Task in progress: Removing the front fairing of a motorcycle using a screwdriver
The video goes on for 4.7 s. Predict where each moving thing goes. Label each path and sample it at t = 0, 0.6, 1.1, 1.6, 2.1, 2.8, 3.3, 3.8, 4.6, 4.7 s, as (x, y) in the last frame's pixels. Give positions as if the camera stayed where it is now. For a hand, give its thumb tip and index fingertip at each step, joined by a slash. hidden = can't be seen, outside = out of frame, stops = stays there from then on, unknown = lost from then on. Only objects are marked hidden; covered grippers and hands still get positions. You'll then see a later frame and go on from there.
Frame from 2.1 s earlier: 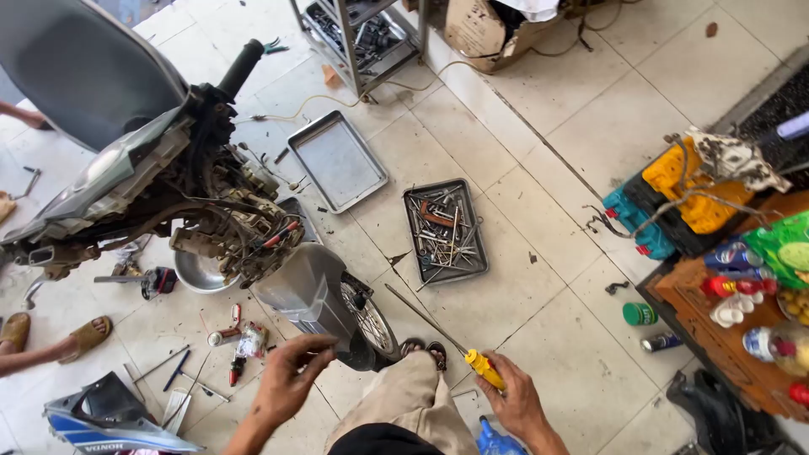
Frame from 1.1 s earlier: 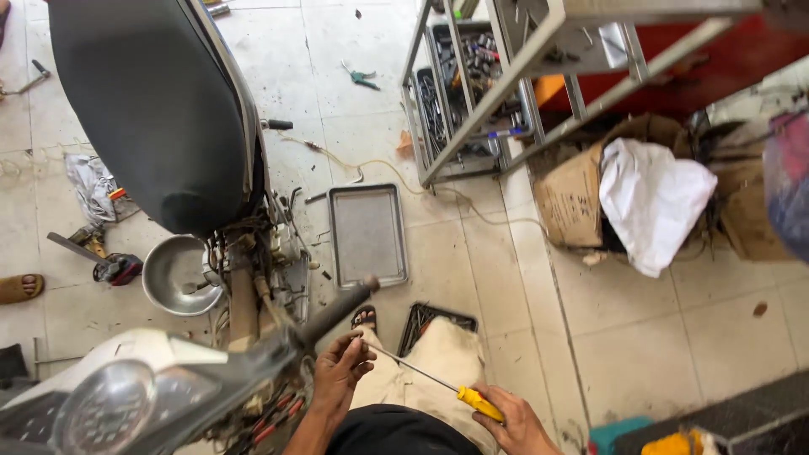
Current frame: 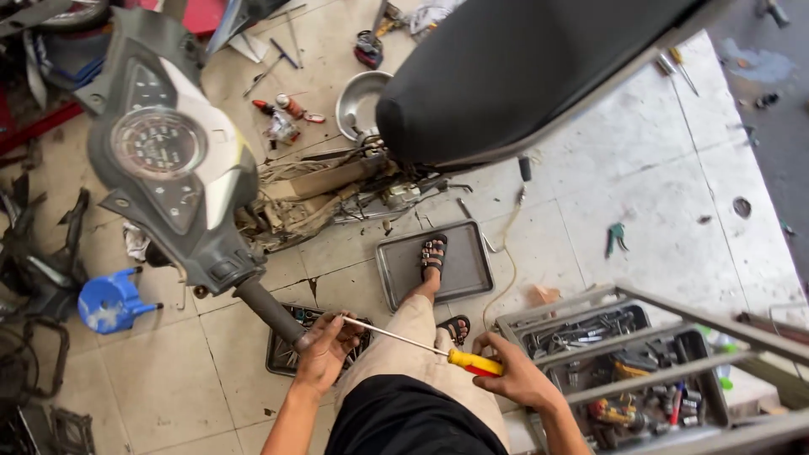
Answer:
long screwdriver with yellow and red handle: (446, 354) (431, 253) (350, 161) (358, 150) (352, 132) (354, 142) (367, 168) (371, 217) stops
left hand: (339, 322)/(345, 313) (334, 269)/(338, 265) (318, 253)/(318, 245) (325, 219)/(324, 214) (296, 178)/(295, 178) (304, 193)/(300, 192) (307, 208)/(299, 213) (304, 176)/(285, 177) (291, 177)/(265, 174) (293, 177)/(267, 174)
right hand: (483, 383)/(477, 353) (452, 260)/(454, 245) (373, 138)/(355, 140) (377, 130)/(363, 133) (372, 122)/(357, 119) (375, 130)/(363, 129) (390, 151)/(374, 148) (396, 228)/(377, 216) (396, 223)/(384, 214) (397, 224)/(384, 215)

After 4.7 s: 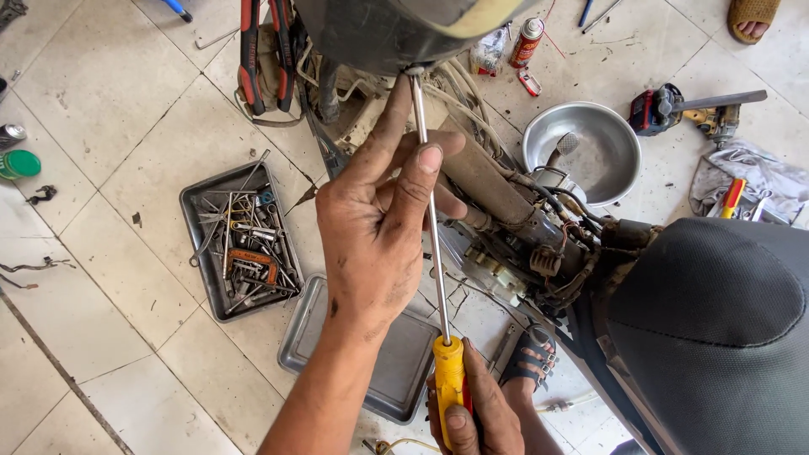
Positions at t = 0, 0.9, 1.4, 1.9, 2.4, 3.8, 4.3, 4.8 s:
long screwdriver with yellow and red handle: (444, 322) (462, 326) (462, 339) (453, 334) (433, 332) (464, 328) (516, 269) (485, 289)
left hand: (437, 166)/(408, 91) (460, 273)/(478, 258) (474, 278)/(478, 259) (474, 262)/(483, 248) (332, 94)/(449, 57) (471, 221)/(482, 223) (493, 204)/(499, 188) (492, 189)/(489, 161)
right hand: (456, 408)/(467, 347) (521, 376)/(437, 376) (453, 408)/(477, 378) (508, 387)/(463, 380) (436, 420)/(455, 398) (508, 390)/(447, 368) unknown

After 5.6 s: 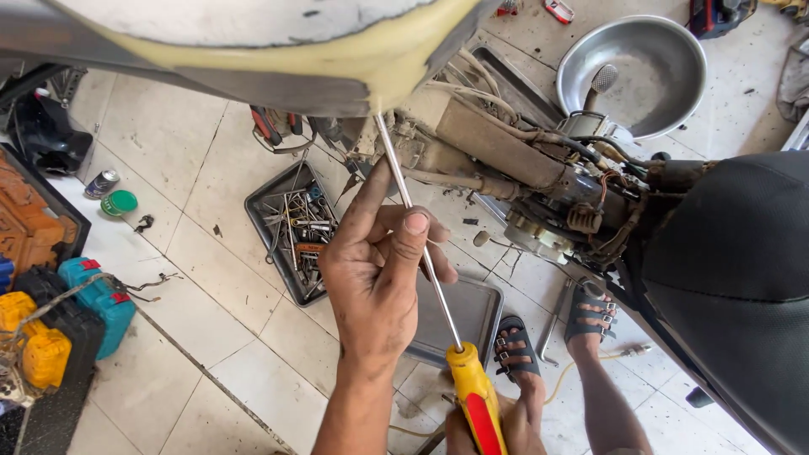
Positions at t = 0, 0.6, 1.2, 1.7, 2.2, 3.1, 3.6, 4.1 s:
long screwdriver with yellow and red handle: (454, 335) (437, 331) (463, 314) (465, 314) (428, 306) (459, 294) (445, 318) (451, 308)
motorcycle handlebar with speedometer cowl: (253, 38) (253, 38) (253, 38) (253, 38) outside outside outside (154, 78)
left hand: (419, 226)/(388, 163) (403, 143)/(232, 85) (385, 131)/(264, 93) (326, 251)/(294, 241) (14, 233)/outside (71, 238)/outside (62, 268)/outside (123, 292)/outside
right hand: (456, 413)/(467, 373) (442, 402)/(441, 355) (473, 382)/(496, 346) (475, 383)/(503, 351) (453, 361)/(452, 331) (466, 339)/(485, 310) (473, 341)/(436, 333) (419, 360)/(438, 357)

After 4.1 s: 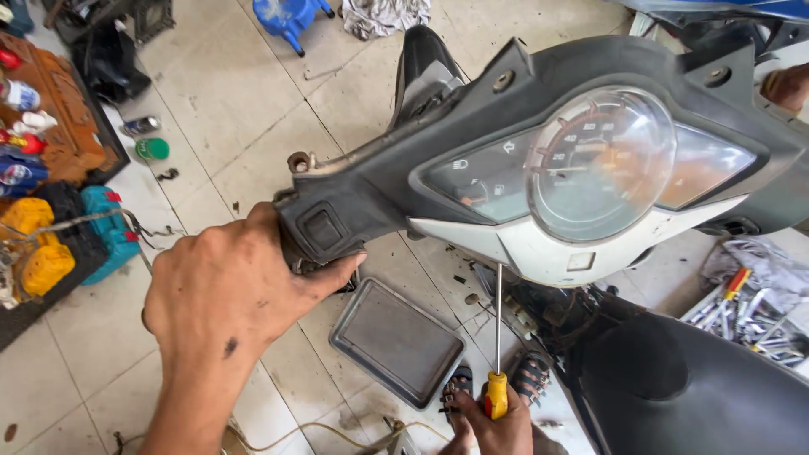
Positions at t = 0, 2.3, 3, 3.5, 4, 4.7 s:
long screwdriver with yellow and red handle: (498, 360) outside (659, 377) outside outside outside
motorcycle handlebar with speedometer cowl: (597, 171) (677, 226) (596, 245) outside outside outside
left hand: (349, 255)/(257, 252) outside/(479, 421) (373, 266)/(378, 270) unknown
right hand: (458, 399)/(475, 402) (683, 395)/(659, 395) (541, 393)/(574, 432) outside (474, 436)/outside outside

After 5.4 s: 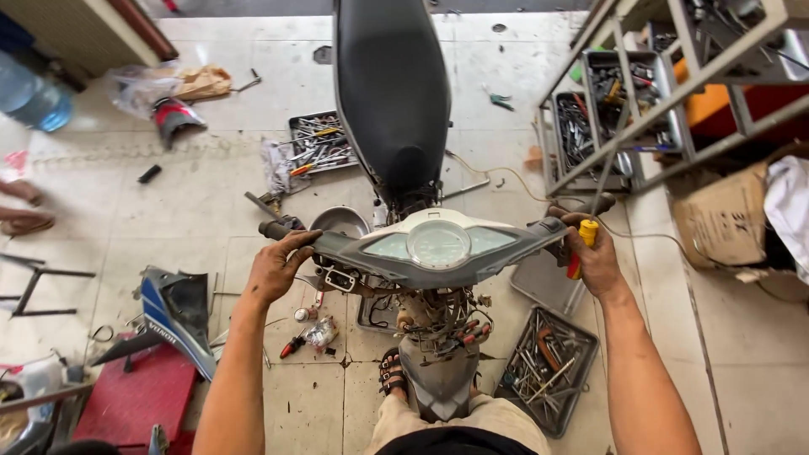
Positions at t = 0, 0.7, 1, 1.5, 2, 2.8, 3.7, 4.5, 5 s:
long screwdriver with yellow and red handle: (593, 215) (600, 224) (603, 225) (601, 225) (608, 219) (608, 240) (581, 230) (568, 282) (539, 263)
motorcycle handlebar with speedometer cowl: (437, 248) (434, 243) (435, 243) (435, 242) (441, 236) (431, 240) (413, 233) (421, 229) (421, 229)
left hand: (312, 248)/(321, 232) (309, 234)/(320, 218) (312, 231)/(322, 215) (313, 230)/(322, 219) (320, 226)/(326, 223) (335, 297)/(339, 293) (382, 286)/(375, 283) (462, 331)/(461, 321) (431, 379)/(431, 368)
right hand: (566, 224)/(563, 220) (571, 232)/(569, 225) (576, 231)/(574, 224) (576, 234)/(575, 229) (584, 226)/(586, 220) (588, 247)/(584, 243) (558, 224)/(560, 221) (545, 268)/(553, 268) (515, 269)/(517, 251)

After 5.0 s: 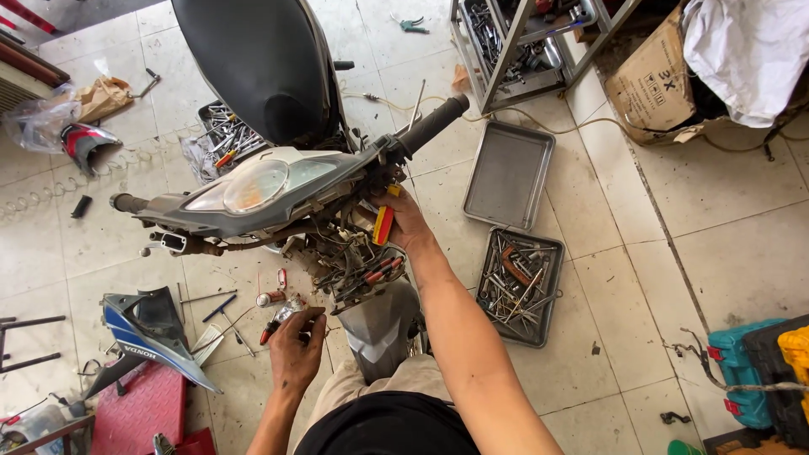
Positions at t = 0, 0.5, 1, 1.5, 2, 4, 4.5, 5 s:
long screwdriver with yellow and red handle: (396, 186) (396, 190) (404, 213) (417, 224) (415, 243) (331, 266) (354, 244) (330, 250)
motorcycle handlebar with speedometer cowl: (262, 190) (262, 190) (268, 219) (285, 204) (301, 208) hidden (238, 350) (228, 314)
left hand: (323, 320)/(323, 311) (319, 339)/(319, 331) (354, 334)/(357, 325) (402, 351)/(401, 343) (406, 358)/(403, 349) unknown
right hand: (375, 199)/(374, 183) (377, 201)/(380, 186) (391, 227)/(391, 215) (410, 228)/(409, 224) (404, 226)/(398, 234) (334, 258)/(333, 277) (348, 254)/(340, 260) (332, 255)/(318, 263)

